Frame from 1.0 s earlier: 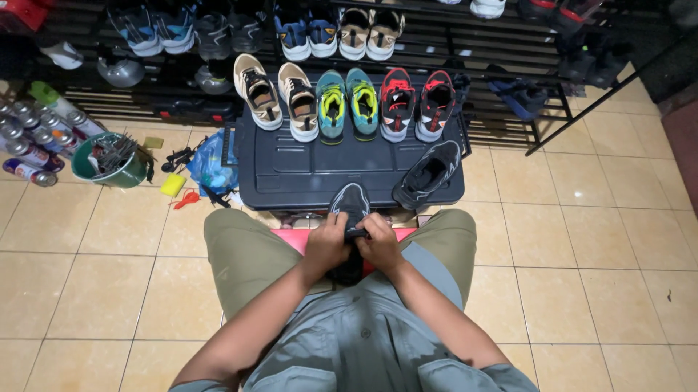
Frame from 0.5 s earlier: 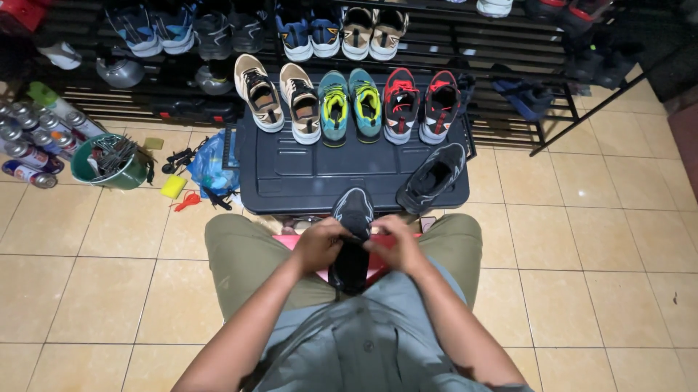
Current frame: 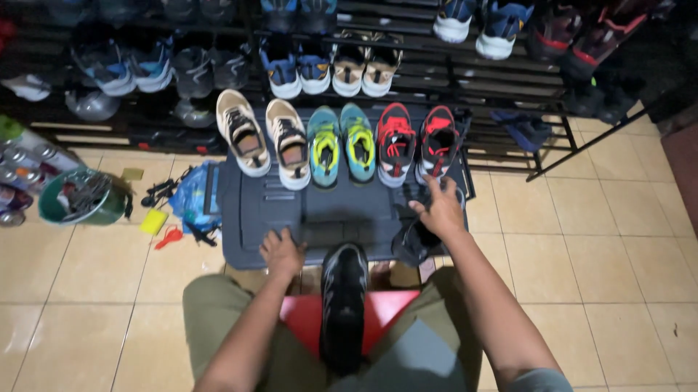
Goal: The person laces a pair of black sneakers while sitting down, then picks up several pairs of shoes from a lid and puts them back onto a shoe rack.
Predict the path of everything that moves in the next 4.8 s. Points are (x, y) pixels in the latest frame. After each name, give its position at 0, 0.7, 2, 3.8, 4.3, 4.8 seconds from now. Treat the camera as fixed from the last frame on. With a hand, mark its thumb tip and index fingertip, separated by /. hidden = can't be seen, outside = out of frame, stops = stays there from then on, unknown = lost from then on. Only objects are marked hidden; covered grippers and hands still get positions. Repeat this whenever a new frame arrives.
pair of red sneakers: (416, 144) (403, 144) (440, 69) (452, 49) stops
pair of teal and lime sneakers: (341, 145) (341, 145) (341, 145) (541, 80) (506, 69) (513, 66)
left hand: (305, 244)/(286, 231) (294, 228)/(273, 211) (308, 223)/(287, 201) (316, 220)/(295, 202) unknown
right hand: (412, 204)/(425, 178) (386, 173)/(394, 156) (445, 88)/(464, 70) (523, 112)/(539, 102) (510, 97)/(525, 84) (523, 94)/(552, 75)

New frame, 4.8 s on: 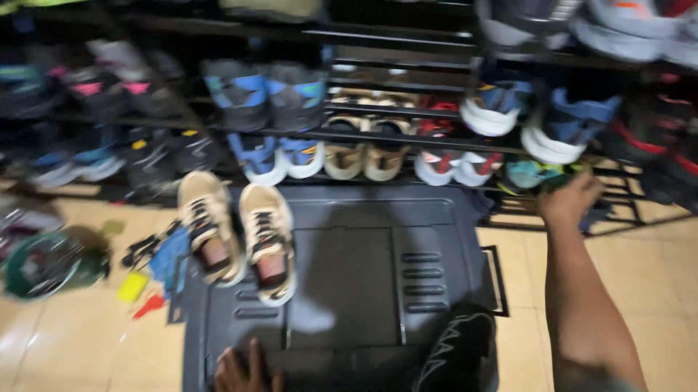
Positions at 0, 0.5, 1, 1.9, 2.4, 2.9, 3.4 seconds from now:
black sneaker with white lines: (456, 351) (456, 351) (456, 351) (456, 351) (456, 351) (444, 338) (375, 368)
pair of beige sneakers: (240, 236) (240, 236) (235, 237) (302, 290) (417, 249) stops
left hand: (280, 371)/(254, 341) (295, 357)/(268, 331) (290, 367)/(258, 339) (279, 367)/(250, 340) outside outside (310, 376)/(299, 359)
right hand: (546, 189)/(589, 169) (287, 302)/(255, 280) (260, 286)/(240, 272) (324, 344)/(332, 316) (395, 293)/(419, 274) outside/(437, 391) outside

